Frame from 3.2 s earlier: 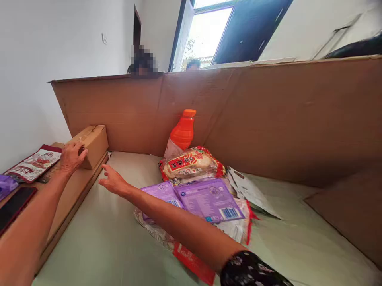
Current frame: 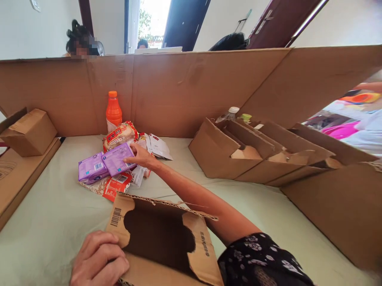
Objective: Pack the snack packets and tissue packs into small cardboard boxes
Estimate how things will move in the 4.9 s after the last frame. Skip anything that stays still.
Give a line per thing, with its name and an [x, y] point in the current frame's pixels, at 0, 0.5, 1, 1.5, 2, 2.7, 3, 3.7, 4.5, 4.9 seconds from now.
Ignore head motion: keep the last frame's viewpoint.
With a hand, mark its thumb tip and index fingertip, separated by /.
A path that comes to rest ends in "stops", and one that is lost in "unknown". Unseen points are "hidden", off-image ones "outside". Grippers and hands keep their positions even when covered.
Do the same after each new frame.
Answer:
small cardboard box with barcode flap: [164, 242] [168, 249] [154, 237] [163, 240] [161, 244] [161, 233] [163, 232] [182, 256] [173, 239] [174, 245]
purple tissue pack: hidden [210, 161] [180, 247] [133, 234] [132, 234] [139, 229] stops
purple tissue pack: [93, 168] [93, 168] [93, 168] [93, 168] [93, 168] [97, 167] [87, 167] [197, 228] [193, 219] [184, 214]
left hand: [104, 263]/[126, 265] [117, 271]/[137, 275] [119, 262]/[131, 263] [119, 266]/[132, 270] [119, 275]/[135, 270] [95, 168]/[94, 160] [83, 174]/[79, 157] [154, 223]/[199, 201] [180, 230]/[208, 238] [168, 231]/[209, 242]

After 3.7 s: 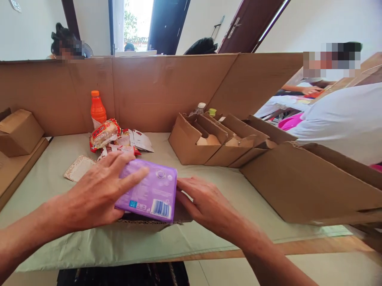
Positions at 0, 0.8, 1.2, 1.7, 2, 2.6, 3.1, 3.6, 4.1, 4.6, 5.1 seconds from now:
small cardboard box with barcode flap: [146, 218] [140, 208] [140, 212] [141, 216] [142, 214] [136, 208] [136, 206] [131, 203] [126, 201] [126, 202] [124, 205]
purple tissue pack: [148, 191] [149, 187] [146, 187] [141, 191] [146, 191] [148, 197] [145, 207] [136, 202] [136, 202] [136, 202] hidden
left hand: [121, 194]/[148, 170] [140, 196]/[159, 199] [131, 198]/[158, 200] [130, 203]/[137, 160] [130, 203]/[149, 169] [129, 205]/[158, 187] [133, 196]/[141, 192] [79, 209]/[88, 195] [89, 219]/[94, 202] [91, 210]/[91, 198] [89, 208]/[92, 191]
right hand: [175, 187]/[162, 187] [159, 210]/[149, 169] [150, 201]/[147, 176] [153, 203]/[147, 179] [166, 208]/[156, 182] [169, 209]/[155, 189] [168, 212]/[157, 198] [189, 206]/[182, 191] [168, 208]/[155, 199] [167, 187]/[164, 172] [153, 204]/[146, 198]

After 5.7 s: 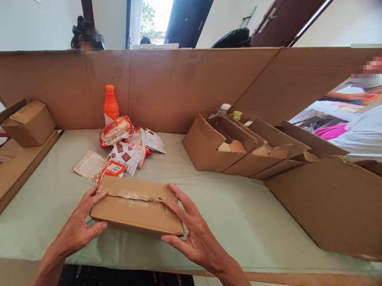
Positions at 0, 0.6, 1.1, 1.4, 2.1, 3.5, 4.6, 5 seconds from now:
small cardboard box with barcode flap: [137, 208] [130, 215] [86, 224] outside outside hidden [32, 145] [32, 145]
small plain cardboard box: [215, 145] [215, 145] [215, 145] [215, 145] [215, 145] [210, 136] [171, 207] [166, 216]
left hand: [104, 218]/[104, 193] [105, 227]/[106, 199] [78, 240]/[78, 209] outside outside unknown
right hand: [163, 236]/[161, 200] [162, 234]/[160, 203] [140, 227]/[133, 201] [50, 194]/[41, 173] [18, 164]/[12, 151] [209, 139]/[215, 128] [249, 251]/[214, 241] [188, 227]/[191, 228]

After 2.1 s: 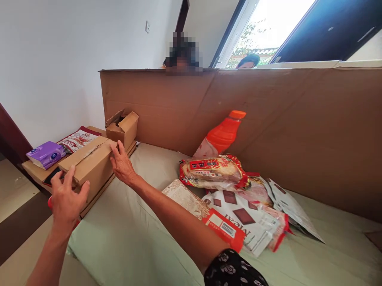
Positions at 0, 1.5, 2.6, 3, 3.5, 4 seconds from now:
small cardboard box with barcode flap: [93, 161] hidden [153, 153] stops
small plain cardboard box: [375, 240] outside outside outside outside outside
right hand: [111, 159]/[109, 144] outside unknown

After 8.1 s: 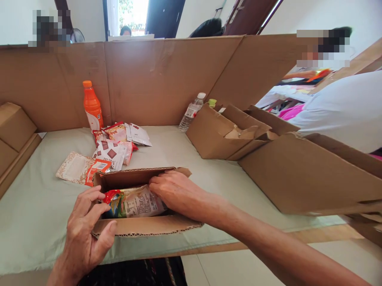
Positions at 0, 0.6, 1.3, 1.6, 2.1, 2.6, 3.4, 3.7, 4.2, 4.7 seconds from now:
small plain cardboard box: [143, 205] [144, 208] [142, 212] [144, 207] [143, 211] [143, 213] [145, 209] stops
colorful rice cracker snack bag: [134, 202] [129, 204] [123, 205] [128, 202] [129, 203] [139, 199] stops
left hand: [109, 218]/[112, 210] [110, 220]/[113, 213] [110, 223]/[98, 194] [111, 224]/[101, 192] [113, 225]/[108, 192] [119, 232]/[118, 200] [117, 230]/[121, 204] stops
right hand: [160, 190]/[161, 198] [143, 195]/[132, 196] [132, 198]/[116, 194] [130, 193]/[112, 182] [131, 199]/[116, 196] [140, 199]/[125, 197] [168, 194]/[162, 197] [162, 197]/[162, 201] [172, 195]/[160, 189] [185, 188]/[176, 182]

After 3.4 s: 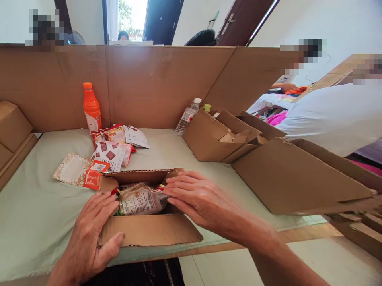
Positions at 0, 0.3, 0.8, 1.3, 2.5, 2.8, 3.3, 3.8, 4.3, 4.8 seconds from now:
small plain cardboard box: [146, 210] [147, 210] [144, 208] [146, 209] [143, 210] [140, 204] [140, 196] [141, 197] [135, 197] [137, 197]
left hand: [118, 232]/[122, 205] [118, 231]/[122, 205] [118, 230]/[121, 206] [119, 231]/[122, 206] [124, 261]/[122, 208] [114, 227]/[120, 208] [112, 207]/[114, 190] [112, 208]/[120, 202] [111, 209]/[117, 201] [113, 207]/[120, 195]
right hand: [169, 195]/[163, 198] [162, 198]/[162, 203] [173, 196]/[160, 190] [185, 189]/[176, 183] [167, 202]/[156, 194] [179, 196]/[163, 189] [175, 197]/[163, 185] [167, 179]/[161, 161] [157, 196]/[146, 182] [155, 194]/[145, 183]

